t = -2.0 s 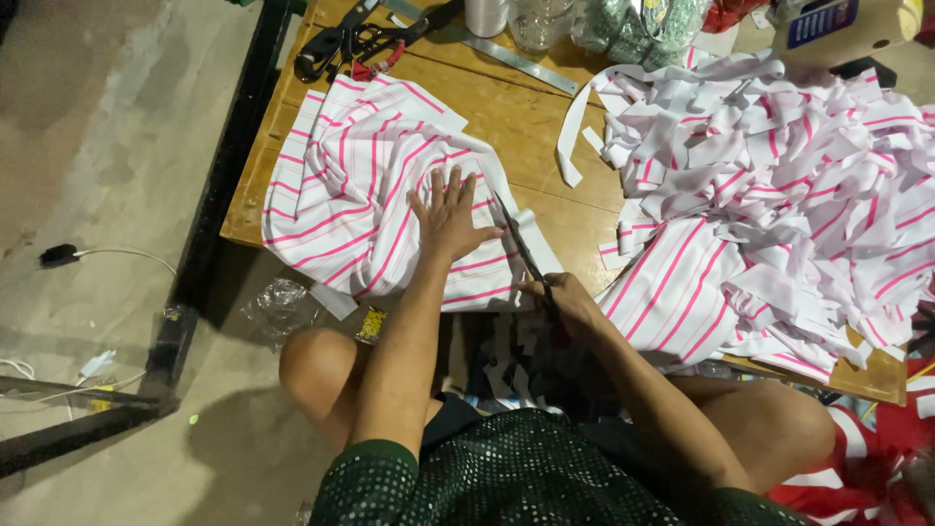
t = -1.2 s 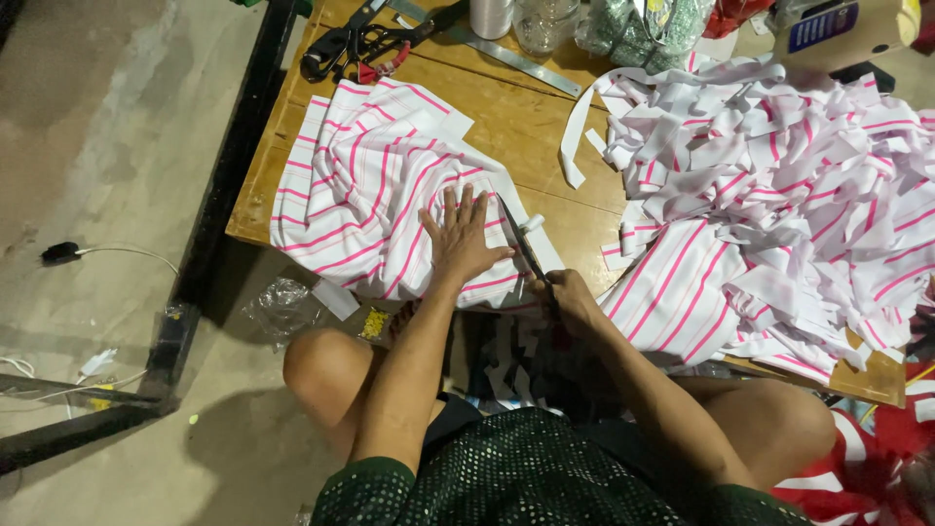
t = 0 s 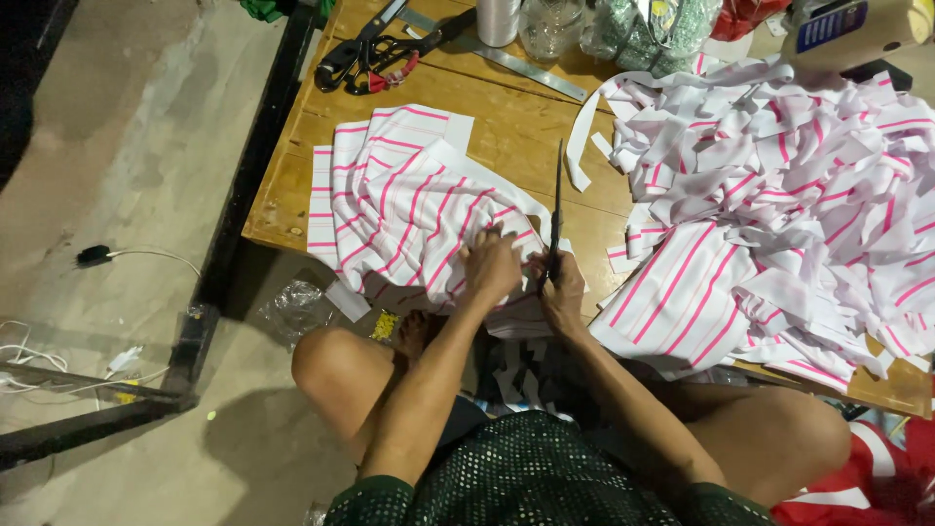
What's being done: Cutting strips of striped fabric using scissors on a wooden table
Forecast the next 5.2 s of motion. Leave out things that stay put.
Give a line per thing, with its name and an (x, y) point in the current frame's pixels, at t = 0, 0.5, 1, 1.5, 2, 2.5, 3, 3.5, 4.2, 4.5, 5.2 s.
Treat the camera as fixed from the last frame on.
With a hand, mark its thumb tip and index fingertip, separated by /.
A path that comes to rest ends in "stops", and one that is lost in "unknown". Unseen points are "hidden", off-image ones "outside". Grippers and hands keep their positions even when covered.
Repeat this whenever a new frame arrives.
black tailor scissors: (555, 231) (581, 220) (576, 232) (585, 230) (634, 286) (606, 258) (597, 254) (583, 241) (559, 222) (552, 216) (538, 208)
white fabric panel with pink stripes: (431, 222) (450, 231) (448, 218) (440, 206) (442, 209) (442, 205) (441, 206) (435, 208) (435, 213) stops
left hand: (519, 250)/(516, 235) (437, 158)/(450, 141) (429, 155)/(409, 120) (544, 248)/(505, 199) (548, 249)/(499, 196) (547, 249)/(498, 197) (549, 249)/(498, 197) (549, 253)/(500, 199) (546, 254)/(501, 200) (537, 252)/(503, 199) (542, 266)/(509, 207)
right hand: (527, 266)/(543, 257) (584, 275)/(594, 253) (577, 274)/(587, 256) (575, 271)/(585, 263) (636, 314)/(657, 322) (609, 282)/(627, 289) (602, 284)/(617, 289) (594, 273)/(608, 279) (576, 247)/(593, 256) (576, 241)/(587, 248) (563, 231)/(569, 240)

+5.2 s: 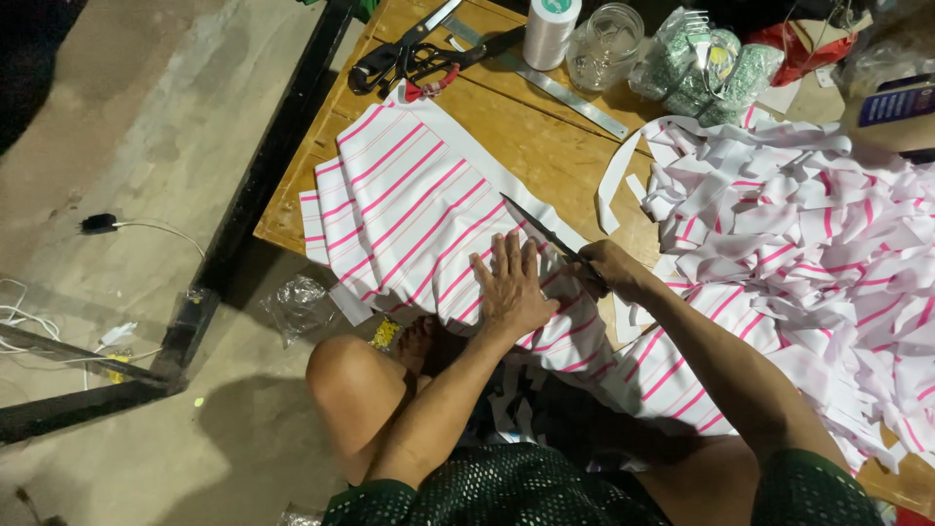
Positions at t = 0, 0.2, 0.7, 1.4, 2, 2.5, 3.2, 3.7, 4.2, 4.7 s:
black tailor scissors: (558, 244) (554, 239) (544, 228) (524, 207) (517, 200) (506, 194) (500, 191) (493, 191) (484, 181) (474, 172)
white fabric panel with pink stripes: (450, 241) (451, 240) (447, 240) (446, 240) (442, 238) (439, 238) (432, 237) stops
left hand: (556, 308)/(529, 242) (558, 309)/(530, 247) (555, 306)/(530, 258) (546, 304)/(538, 274) (545, 309)/(544, 283) (513, 236)/(510, 238) (475, 193)/(438, 156) (472, 197)/(437, 157) (471, 196)/(435, 156) (453, 197)/(435, 156)
right hand: (581, 272)/(585, 282) (571, 266)/(582, 275) (551, 252)/(566, 263) (523, 233)/(549, 243) (519, 222)/(541, 232) (509, 212)/(526, 224) (505, 213)/(509, 227) (512, 220)/(513, 232) (496, 206)/(502, 220) (472, 191)/(490, 204)

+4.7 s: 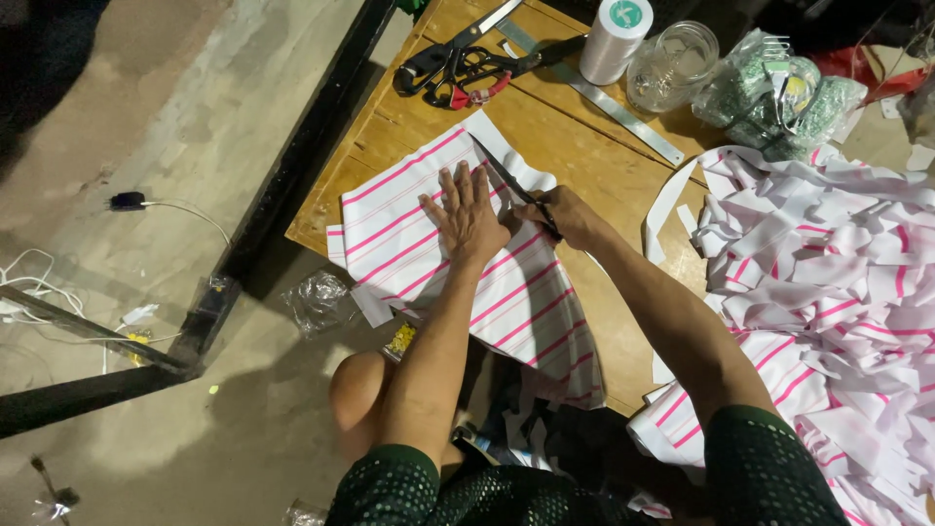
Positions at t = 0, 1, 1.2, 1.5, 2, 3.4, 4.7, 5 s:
black tailor scissors: (522, 191) (526, 167) (591, 173) (609, 173) stops
white fabric panel with pink stripes: (467, 257) (465, 256) (464, 256) (462, 251) (465, 250) (476, 257) (534, 295) (494, 255)
wide plain white fabric strip: (539, 181) (539, 181) (539, 181) (539, 181) (609, 238) hidden hidden hidden
left hand: (495, 215)/(480, 170) (495, 212)/(476, 170) (509, 210)/(476, 170) (509, 207)/(475, 168) (507, 205)/(475, 169) (521, 220)/(494, 188) (513, 240)/(508, 200) (487, 201)/(479, 151)
right hand: (517, 211)/(533, 226) (522, 190)/(532, 205) (609, 212)/(605, 212) (622, 226)/(627, 211) (608, 271)/(635, 241) (536, 399)/(535, 368) (589, 351)/(614, 301) (537, 337)/(561, 279)

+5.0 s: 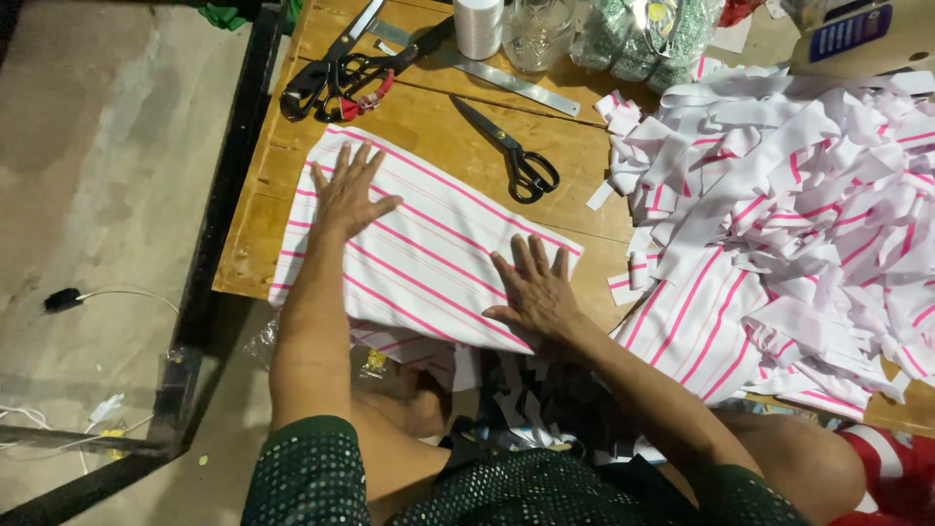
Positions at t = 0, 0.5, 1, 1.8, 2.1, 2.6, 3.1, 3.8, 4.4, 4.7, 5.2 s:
black tailor scissors: (511, 148) (511, 148) (511, 148) (538, 173) (634, 247) (687, 335) (655, 311) (632, 304) (612, 295) (604, 293) (585, 283)
left hand: (403, 199)/(382, 153) (368, 183)/(359, 178) (502, 284)/(461, 244) (519, 293)/(466, 245) stops
right hand: (485, 315)/(493, 253) (492, 314)/(498, 255) (512, 301)/(516, 261) (548, 203)/(555, 200) (624, 267)/(647, 273) (689, 352)/(710, 362) (664, 331)/(679, 338) (639, 328)/(661, 331) (626, 313)/(647, 324) (622, 312)/(639, 322) (598, 303)/(619, 308)

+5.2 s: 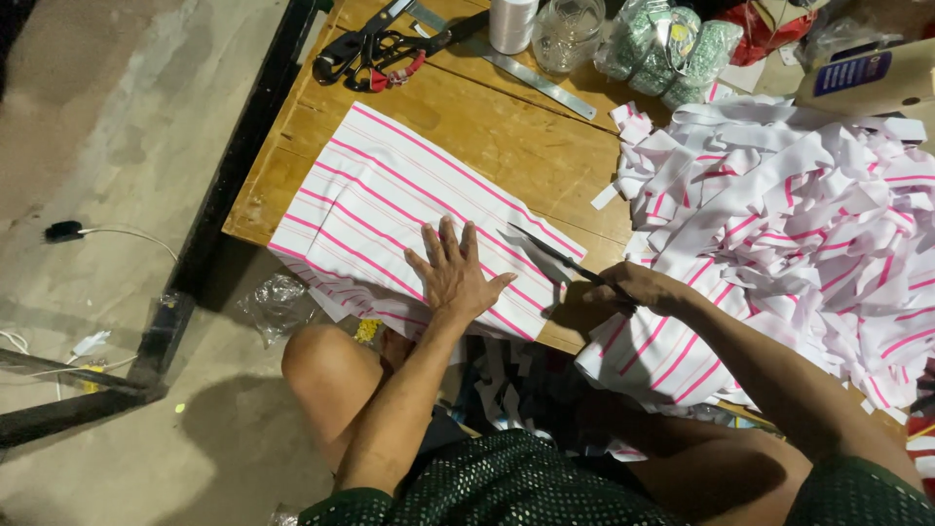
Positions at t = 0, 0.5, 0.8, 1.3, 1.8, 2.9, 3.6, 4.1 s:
black tailor scissors: (577, 269) (557, 253) (552, 254) (539, 242) (525, 231) (488, 203) (473, 193) (470, 194)
left hand: (512, 278)/(468, 225) (514, 280)/(469, 225) (514, 279)/(470, 225) (513, 279)/(471, 226) (513, 278)/(471, 224) (510, 279)/(472, 229) (508, 284)/(475, 235) (394, 170)/(351, 137)
right hand: (586, 295)/(606, 303) (566, 278)/(586, 292) (572, 282)/(581, 293) (556, 269)/(568, 278) (536, 258)/(556, 265) (494, 229)/(520, 236) (478, 218)/(499, 223) (479, 217)/(499, 223)

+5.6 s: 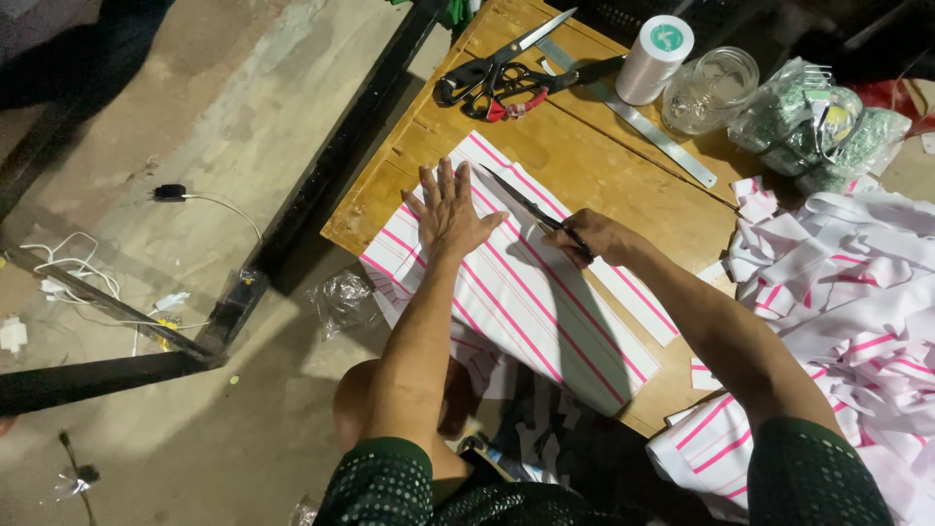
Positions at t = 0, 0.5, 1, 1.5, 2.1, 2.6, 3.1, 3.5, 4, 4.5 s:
black tailor scissors: (542, 216) (534, 209) (522, 195) (516, 187) (555, 252) (557, 296) (572, 303) (550, 283) (576, 295) (582, 302)
white fabric panel with pink stripes: (504, 285) (503, 284) (501, 282) (501, 282) (497, 285) (500, 277) (517, 279) (517, 279) (534, 302) (523, 281)
white fabric strip with one pink stripe: (558, 210) (558, 210) (558, 210) (558, 210) (558, 210) (558, 210) (630, 237) outside outside outside
left hand: (502, 216)/(463, 166) (504, 216)/(464, 166) (500, 216)/(462, 166) (497, 218)/(463, 165) (482, 199)/(455, 161) (504, 195)/(491, 174) (619, 207)/(615, 202) outside (474, 225)/(456, 214) (498, 248)/(481, 197)
right hand: (543, 241)/(565, 255) (532, 234)/(560, 246) (519, 220)/(545, 231) (515, 209)/(540, 218) (576, 290)/(577, 293) (577, 331)/(579, 323) (585, 320)/(587, 325) (582, 317)/(583, 318) (592, 316)/(594, 317) (595, 344)/(598, 337)

